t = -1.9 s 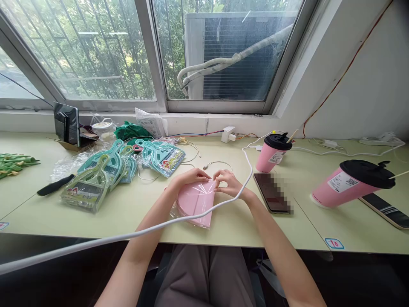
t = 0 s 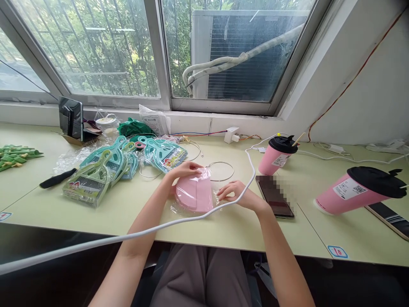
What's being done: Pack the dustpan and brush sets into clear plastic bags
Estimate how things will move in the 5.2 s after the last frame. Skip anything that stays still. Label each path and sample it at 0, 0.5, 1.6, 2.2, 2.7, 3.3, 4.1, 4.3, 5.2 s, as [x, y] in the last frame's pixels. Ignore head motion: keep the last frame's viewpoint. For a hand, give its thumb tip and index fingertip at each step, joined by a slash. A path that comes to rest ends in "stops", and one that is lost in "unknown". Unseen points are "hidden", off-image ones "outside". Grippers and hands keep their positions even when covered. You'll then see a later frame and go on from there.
pink dustpan: [194, 191] [199, 167] [213, 178] [214, 175] [213, 173] [214, 174] [234, 182] [231, 187] [205, 195]
pink brush with white bristles: hidden hidden [210, 177] [211, 174] [209, 173] [210, 174] [231, 178] [229, 184] [206, 191]
clear plastic bag: [195, 194] [199, 167] [212, 179] [211, 177] [207, 175] [204, 175] [197, 149] [205, 157] [201, 154]
colorful paper label card: hidden [206, 164] [221, 177] [227, 174] [226, 174] [227, 176] [242, 188] [239, 195] [240, 180]
left hand: [202, 174]/[205, 170] [206, 173]/[212, 172] [195, 166]/[199, 166] [198, 165]/[197, 166] [196, 160]/[193, 162] [192, 157]/[190, 159] [191, 133]/[188, 132] [206, 140]/[206, 139] unknown
right hand: [221, 199]/[219, 204] [222, 172]/[215, 173] unknown

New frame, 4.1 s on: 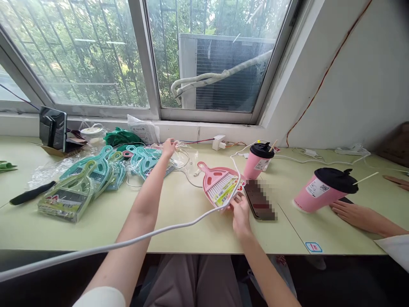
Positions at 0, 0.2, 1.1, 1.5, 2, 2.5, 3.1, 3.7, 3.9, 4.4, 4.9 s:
pink dustpan: [220, 187] [218, 192] [193, 202] [193, 202] [194, 200] [188, 198] [182, 199] [184, 199] [185, 198] [186, 194] [207, 193]
pink brush with white bristles: [217, 183] [215, 189] [194, 197] [194, 198] [195, 196] [224, 195] [222, 201] [225, 199] [219, 201] [186, 191] [206, 189]
clear plastic bag: [186, 157] [193, 164] [188, 161] stops
left hand: [179, 142]/[176, 140] [193, 147]/[193, 147] unknown
right hand: [227, 194]/[231, 189] [226, 198]/[227, 193] [205, 186]/[206, 187] [196, 190]/[202, 193] [204, 183]/[203, 192] [223, 176]/[222, 185] [230, 188]/[231, 190] [234, 186]/[230, 185] [228, 189]/[227, 187] [193, 183]/[193, 180] [209, 181]/[205, 174]

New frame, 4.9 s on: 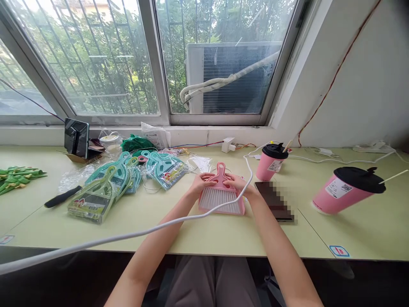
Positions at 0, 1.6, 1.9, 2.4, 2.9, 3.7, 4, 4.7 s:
pink dustpan: [221, 195] [223, 193] [224, 194] [220, 191] [206, 181] [200, 175] [202, 178] [215, 184]
pink brush with white bristles: [220, 191] [223, 190] [224, 190] [220, 187] [205, 179] [199, 172] [200, 175] [214, 180]
colorful paper label card: hidden hidden hidden hidden [240, 185] [238, 187] [231, 178] [219, 189]
left hand: [218, 183]/[215, 175] [223, 179]/[223, 179] [223, 180]/[224, 181] [217, 177]/[217, 178] [202, 173]/[199, 172] [194, 168]/[192, 168] [196, 168]/[194, 169] [212, 179]/[210, 170]

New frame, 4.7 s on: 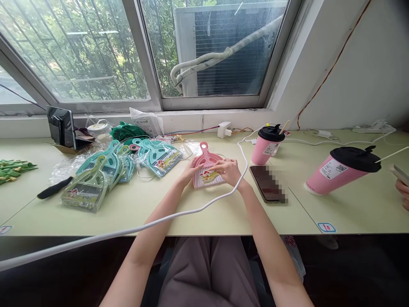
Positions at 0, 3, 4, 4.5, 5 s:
pink dustpan: [208, 170] [229, 154] [217, 158] [209, 162] [217, 164]
pink brush with white bristles: [208, 165] [227, 151] [214, 156] [206, 160] [214, 162]
clear plastic bag: [192, 149] [186, 120] [206, 161] [187, 149] [189, 149]
colorful paper label card: [212, 174] [232, 159] [223, 163] [217, 165] [224, 167]
left hand: [205, 164]/[204, 155] [176, 139]/[174, 138] [198, 157]/[200, 154] [183, 147]/[183, 149] [186, 155]/[186, 159]
right hand: [215, 169]/[208, 169] [230, 158]/[234, 156] unknown

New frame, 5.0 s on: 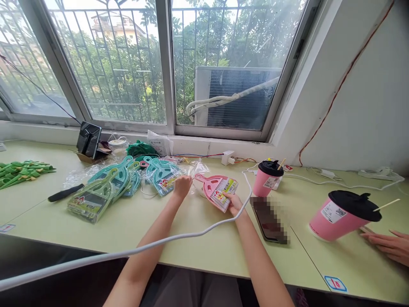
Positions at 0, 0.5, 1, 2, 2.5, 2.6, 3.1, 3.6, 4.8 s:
pink dustpan: [218, 190] [216, 185] [211, 186] [213, 184] [220, 180] [222, 179] [223, 178] [221, 179] [210, 181]
pink brush with white bristles: [215, 188] [213, 182] [208, 183] [210, 181] [218, 176] [220, 175] [221, 175] [219, 176] [208, 178]
clear plastic bag: [194, 173] [194, 168] [174, 165] [190, 176] [202, 170] [207, 166] [209, 167] [209, 167] [189, 176]
colorful paper label card: [224, 194] [221, 190] [219, 190] [219, 190] [225, 186] [226, 186] [226, 186] [225, 186] [216, 189]
left hand: [190, 178]/[190, 181] [202, 181]/[201, 179] [169, 161]/[175, 157] [186, 169]/[201, 168] [186, 172]/[194, 171] [205, 175]/[198, 173] [218, 188]/[198, 171] [215, 186]/[198, 173] [181, 166]/[198, 164]
right hand: [222, 191]/[225, 188] [217, 188]/[222, 185] [216, 189]/[217, 185] [216, 189]/[219, 185] [222, 185]/[225, 181] [223, 184]/[226, 180] [224, 186]/[227, 180] [223, 186]/[227, 179] [212, 189]/[215, 184]

